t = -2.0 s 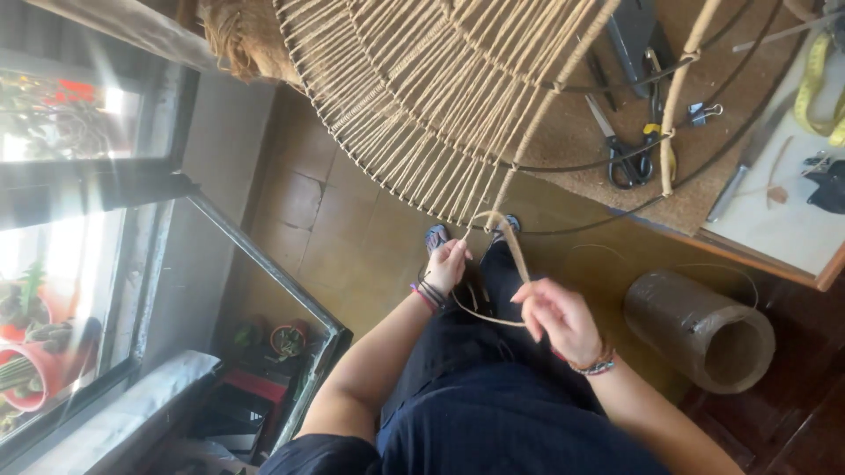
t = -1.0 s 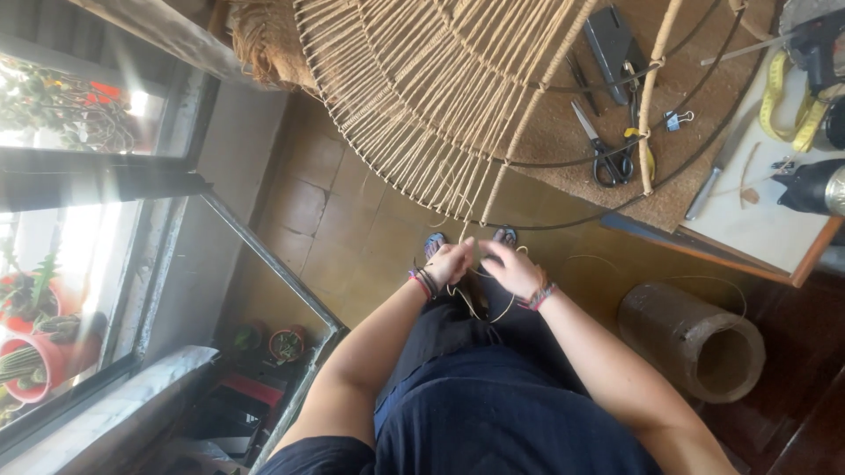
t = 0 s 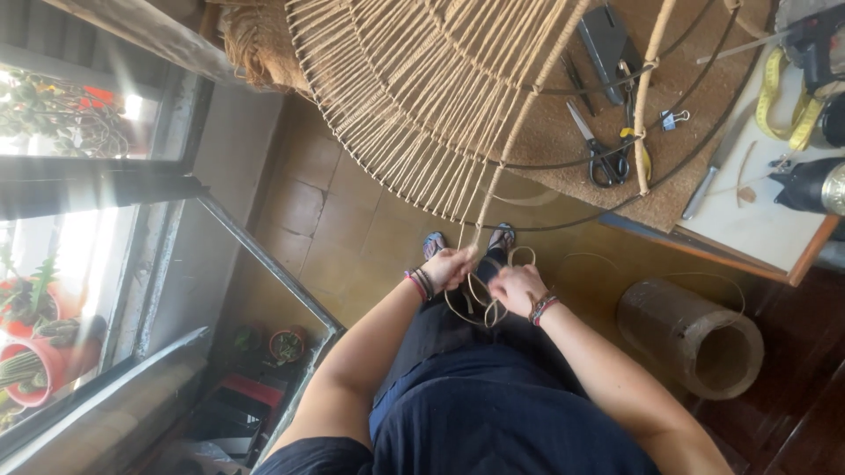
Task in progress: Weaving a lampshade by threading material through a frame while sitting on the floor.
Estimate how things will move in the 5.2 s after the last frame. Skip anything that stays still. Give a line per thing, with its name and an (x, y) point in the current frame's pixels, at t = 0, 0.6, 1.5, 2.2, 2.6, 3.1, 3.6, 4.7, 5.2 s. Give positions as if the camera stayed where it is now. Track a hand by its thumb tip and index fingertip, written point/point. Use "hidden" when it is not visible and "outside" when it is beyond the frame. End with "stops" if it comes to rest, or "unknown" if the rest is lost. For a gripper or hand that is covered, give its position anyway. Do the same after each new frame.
loose length of tan weaving cord: (478, 293) (478, 249) (487, 255) (481, 181) (472, 136) (497, 133) (543, 190) (481, 219) (461, 257)
left hand: (475, 249)/(467, 272) (468, 258)/(457, 259) (457, 221)/(457, 226) (477, 211)/(464, 215) (484, 132)/(473, 92) (486, 152)/(482, 157) (457, 222)/(461, 239) (471, 231)/(460, 222) (454, 204)/(465, 217)
right hand: (489, 293)/(492, 290) (497, 234)/(480, 234) (542, 248)/(530, 252) (490, 115)/(489, 121) (493, 97)/(488, 114) (510, 159)/(499, 142) (574, 145)/(553, 136) (519, 171)/(495, 178) (489, 253)/(484, 257)

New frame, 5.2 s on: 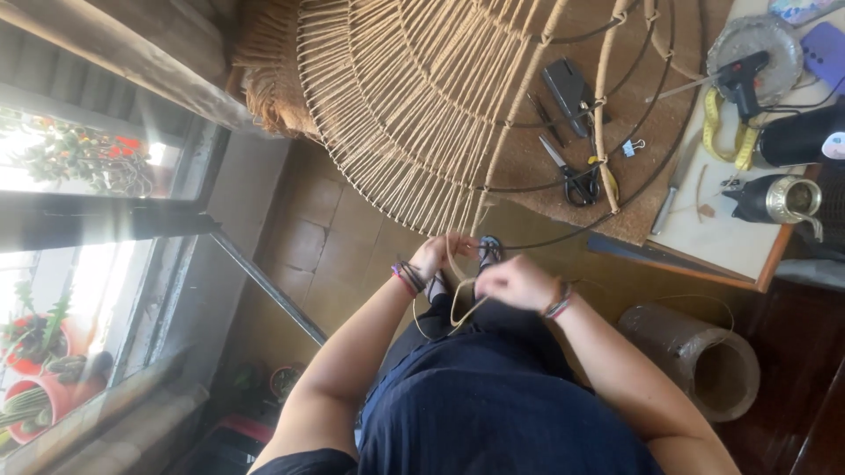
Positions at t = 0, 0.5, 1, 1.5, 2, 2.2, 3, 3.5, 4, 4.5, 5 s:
loose length of tan weaving cord: (462, 288) (463, 257) (463, 282) (453, 262) (447, 290) (454, 290) (462, 288) (396, 252) (412, 243) (492, 139) (503, 123)
left hand: (455, 240)/(464, 251) (471, 247)/(466, 262) (471, 251)/(469, 260) (459, 246)/(454, 251) (454, 235)/(468, 246) (463, 227)/(471, 249) (468, 257)/(453, 251) (462, 245)/(465, 210) (479, 220)/(470, 189) (501, 141)/(496, 107) (505, 104)/(508, 106)
right hand: (487, 284)/(483, 288) (511, 194)/(495, 194) (502, 254)/(492, 253) (462, 223)/(457, 212) (474, 233)/(476, 231) (470, 217)/(470, 225) (499, 227)/(483, 211) (519, 221)/(509, 215) (470, 177)/(481, 181) (502, 103)/(499, 103) (502, 101)/(492, 84)

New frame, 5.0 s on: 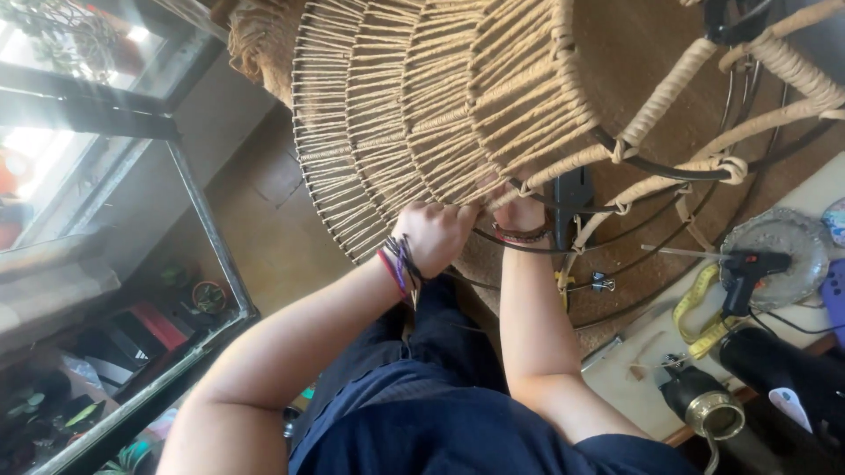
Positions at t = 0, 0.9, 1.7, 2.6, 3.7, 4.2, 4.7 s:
loose length of tan weaving cord: (473, 214) (456, 277) (410, 316) (410, 302) (381, 314) (424, 313) (472, 237)
left hand: (464, 213)/(467, 215) (433, 294)/(425, 298) (430, 255)/(420, 286) (420, 285)/(414, 275) (416, 268)/(422, 257) (412, 265)/(450, 236) (461, 248)/(452, 220)
right hand: (496, 179)/(495, 157) (531, 237)/(514, 239) (431, 310)/(428, 316) (447, 286)/(439, 264) (436, 306)/(427, 304) (490, 290)/(486, 276) (497, 199)/(494, 207)

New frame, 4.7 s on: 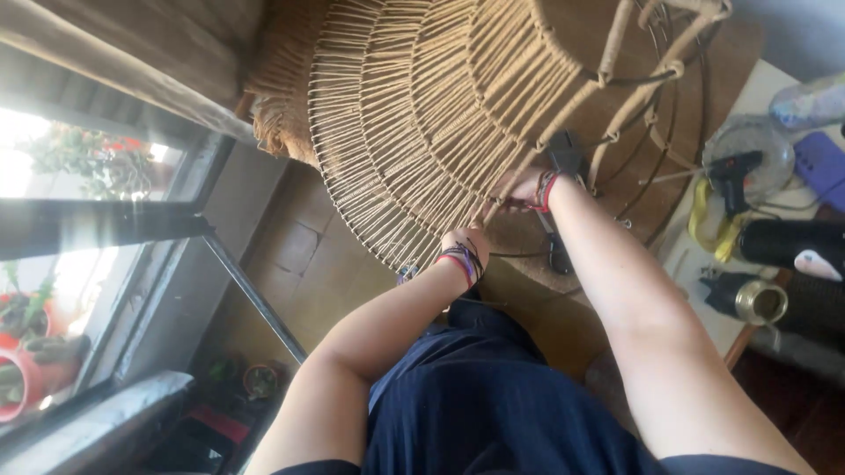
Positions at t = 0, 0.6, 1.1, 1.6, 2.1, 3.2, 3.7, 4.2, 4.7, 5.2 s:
loose length of tan weaving cord: (483, 224) (507, 181) (548, 144) (524, 185) (517, 222) (484, 257) (488, 281) (511, 267) (484, 293) (502, 286)
left hand: (477, 239)/(461, 219) (527, 186)/(533, 153) (563, 146)/(552, 125) (526, 205)/(517, 219) (470, 230)/(468, 243) (485, 236)/(479, 226) (489, 226)/(495, 230) (476, 217)/(504, 191) (481, 216)/(513, 186) (534, 215)/(543, 188)
right hand: (493, 184)/(492, 192) (552, 107)/(539, 116) (559, 109)/(556, 99) (577, 157)/(567, 132) (579, 185)/(545, 191) (524, 255)/(502, 255) (494, 279)/(493, 292) (513, 294)/(522, 285) (541, 190)/(537, 180) (539, 156)/(534, 152)

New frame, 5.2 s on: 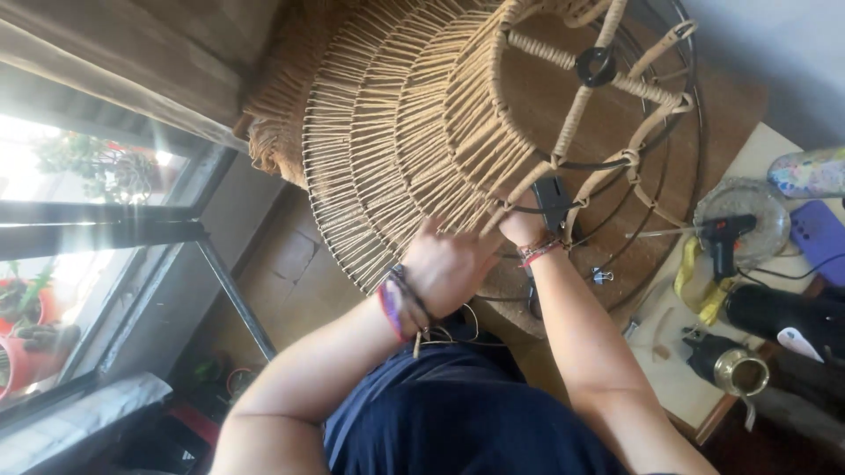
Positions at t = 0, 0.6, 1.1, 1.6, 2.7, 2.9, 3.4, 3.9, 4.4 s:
loose length of tan weaving cord: (456, 323) (488, 282) (511, 238) (539, 194) (531, 217) (515, 213) (524, 241) (518, 234) (490, 250)
left hand: (484, 262)/(496, 236) (596, 163)/(577, 140) (620, 143)/(597, 142) (600, 142)/(574, 158) (525, 220)/(525, 220) (511, 224)/(508, 220) (505, 218)/(501, 221) (522, 207)/(521, 229) (494, 223)/(497, 228)
right hand: (509, 196)/(504, 192) (609, 89)/(590, 91) (594, 136)/(577, 120) (566, 204)/(554, 189) (566, 183)/(547, 205) (576, 178)/(542, 194) (577, 92)/(545, 107) (482, 267)/(482, 262) (502, 280)/(498, 266)

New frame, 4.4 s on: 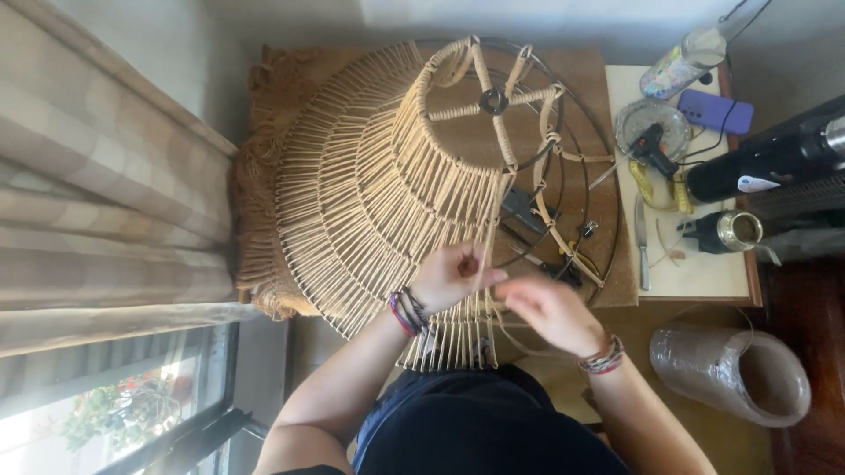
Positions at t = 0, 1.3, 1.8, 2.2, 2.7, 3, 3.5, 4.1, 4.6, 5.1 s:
loose length of tan weaving cord: (491, 284) (513, 295) (490, 302) (532, 332) (516, 329) (521, 328) (526, 278) (489, 267) (505, 294) (510, 247)
left hand: (482, 262)/(486, 265) (497, 264)/(480, 250) (475, 253)/(483, 219) (469, 245)/(484, 210) (477, 233)/(480, 197) (495, 231)/(492, 201) (497, 160)/(486, 169) (485, 269)/(476, 275) (452, 258)/(449, 246) (486, 264)/(475, 247)
right hand: (514, 301)/(504, 292) (562, 260)/(519, 233) (515, 307)/(509, 309) (512, 200)/(500, 187) (493, 205)/(484, 189) (493, 210)/(488, 205) (509, 170)/(473, 128) (525, 197)/(482, 201) (580, 228)/(551, 224) (524, 198)/(497, 205)

